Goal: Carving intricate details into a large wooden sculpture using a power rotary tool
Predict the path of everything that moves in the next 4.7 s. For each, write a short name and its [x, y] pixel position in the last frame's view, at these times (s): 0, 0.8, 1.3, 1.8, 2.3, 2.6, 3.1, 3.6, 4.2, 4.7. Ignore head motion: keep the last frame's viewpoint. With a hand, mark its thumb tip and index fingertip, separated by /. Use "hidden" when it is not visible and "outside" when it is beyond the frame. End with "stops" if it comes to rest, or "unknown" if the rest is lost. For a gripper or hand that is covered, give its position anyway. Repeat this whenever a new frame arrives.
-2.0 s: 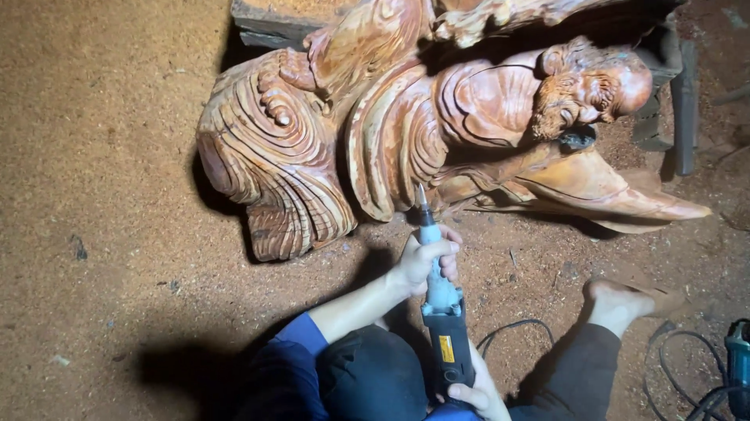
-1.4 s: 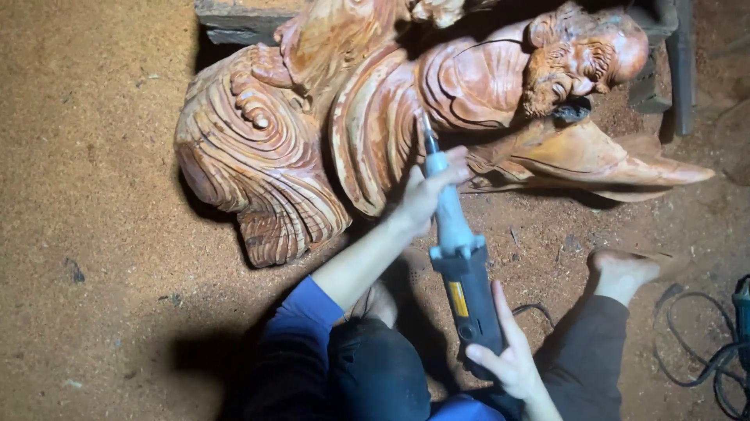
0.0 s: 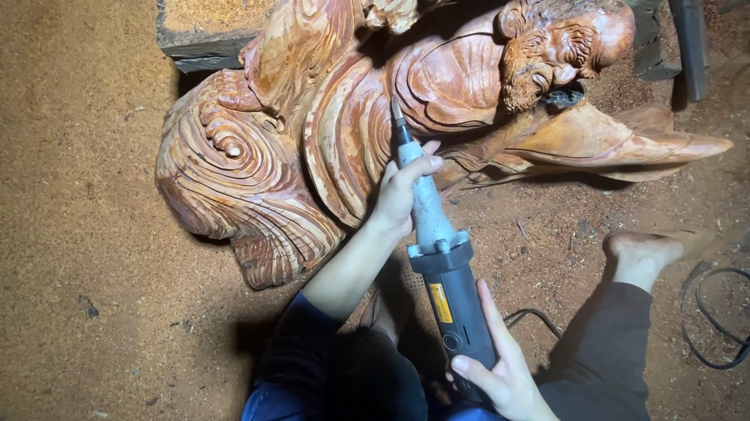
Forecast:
blue-grey corded rotary carving tool: [442, 257] [447, 264] [468, 293] [460, 252] [466, 250] [466, 245] [468, 277] [442, 274] [435, 268] [426, 261]
left hand: [432, 164]/[433, 143] [449, 182]/[446, 152] [484, 234]/[479, 203] [443, 185]/[427, 163] [460, 188]/[450, 177] [435, 184]/[430, 178] [478, 222]/[469, 189] [455, 221]/[445, 206] [441, 214]/[430, 199] [432, 211]/[419, 193]
right hand: [457, 367]/[480, 287] [458, 366]/[481, 294] [464, 359]/[466, 310] [473, 317]/[473, 272] [481, 315]/[482, 267] [495, 310]/[493, 261] [470, 333]/[468, 289] [433, 321]/[441, 294] [429, 313]/[434, 286] [422, 309]/[427, 285]

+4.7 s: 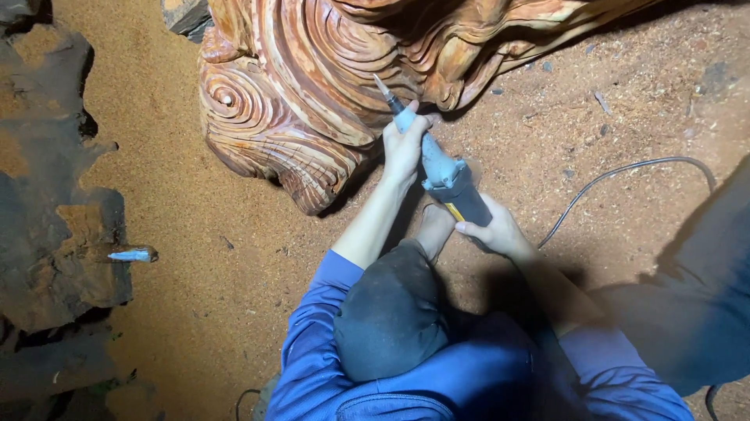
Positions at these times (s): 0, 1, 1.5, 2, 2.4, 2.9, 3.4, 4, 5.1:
blue-grey corded rotary carving tool: [445, 179] [445, 180] [456, 196] [448, 191] [377, 216] [419, 161] [528, 171] [524, 163] [478, 107]
left hand: [432, 121]/[422, 105] [435, 120]/[424, 108] [457, 136]/[453, 123] [413, 138]/[415, 125] [306, 167]/[298, 159] [348, 34]/[344, 19] [448, 83]/[456, 59] [462, 84]/[460, 67] [388, 51]/[418, 17]
right hand: [451, 229]/[462, 204] [449, 225]/[458, 210] [468, 245]/[466, 233] [506, 269]/[507, 233] [731, 167]/[716, 141] [656, 200]/[647, 113] [614, 273]/[620, 165] [621, 272]/[609, 168] [604, 230]/[562, 131]

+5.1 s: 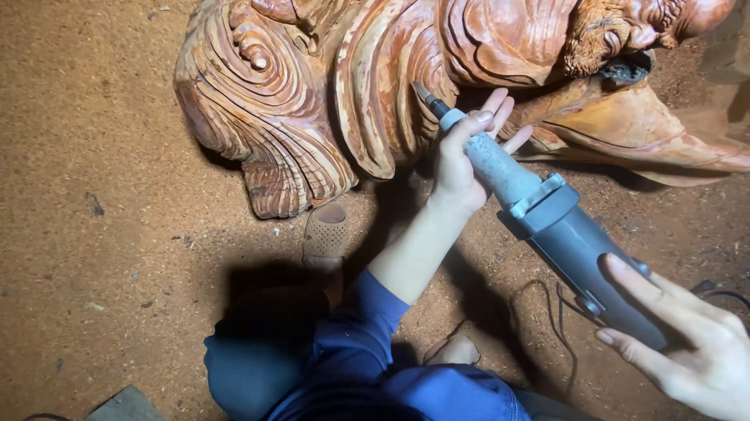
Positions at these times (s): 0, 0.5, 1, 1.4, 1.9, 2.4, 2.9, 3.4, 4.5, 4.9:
blue-grey corded rotary carving tool: [543, 210] [545, 207] [543, 210] [549, 215] [556, 216] [559, 217] [552, 211] [561, 220] [518, 228] [519, 227]
left hand: [483, 121]/[499, 101] [475, 127]/[487, 118] [478, 132]/[473, 144] [484, 142]/[501, 128] [488, 143]/[492, 154] [490, 143]/[495, 155] [488, 137]/[493, 126] [494, 150]/[497, 147] [478, 141]/[480, 116] [478, 144]/[488, 117]
right hand: [612, 347]/[613, 263] [634, 349]/[621, 255] [627, 353]/[617, 260] [642, 356]/[623, 263] [644, 354]/[627, 260] [648, 356]/[630, 261] [642, 350]/[626, 255] [668, 354]/[633, 258] [568, 350]/[577, 276] [577, 351]/[581, 273]

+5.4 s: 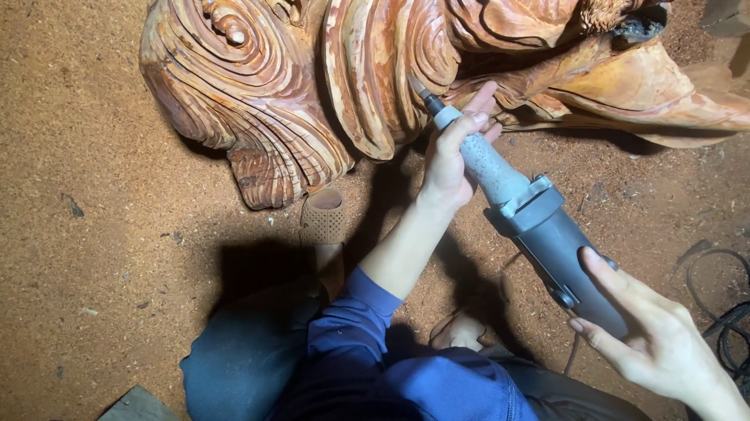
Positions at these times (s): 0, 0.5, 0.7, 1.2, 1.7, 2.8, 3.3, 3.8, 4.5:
blue-grey corded rotary carving tool: [526, 209] [524, 208] [526, 206] [534, 229] [514, 216] [500, 222] [508, 212] [508, 215] [508, 219]
left hand: [480, 122]/[494, 87] [476, 114]/[499, 87] [480, 117]/[500, 83] [487, 139]/[499, 109] [474, 116]/[461, 87] [462, 133]/[465, 98] [470, 107]/[458, 82] [468, 114]/[457, 82] [470, 129]/[453, 87]
right hand: [587, 334]/[590, 255] [587, 333]/[587, 251] [583, 332]/[587, 251] [583, 345]/[586, 271] [556, 343]/[569, 272] [551, 344]/[557, 266] [551, 340]/[566, 259] stops

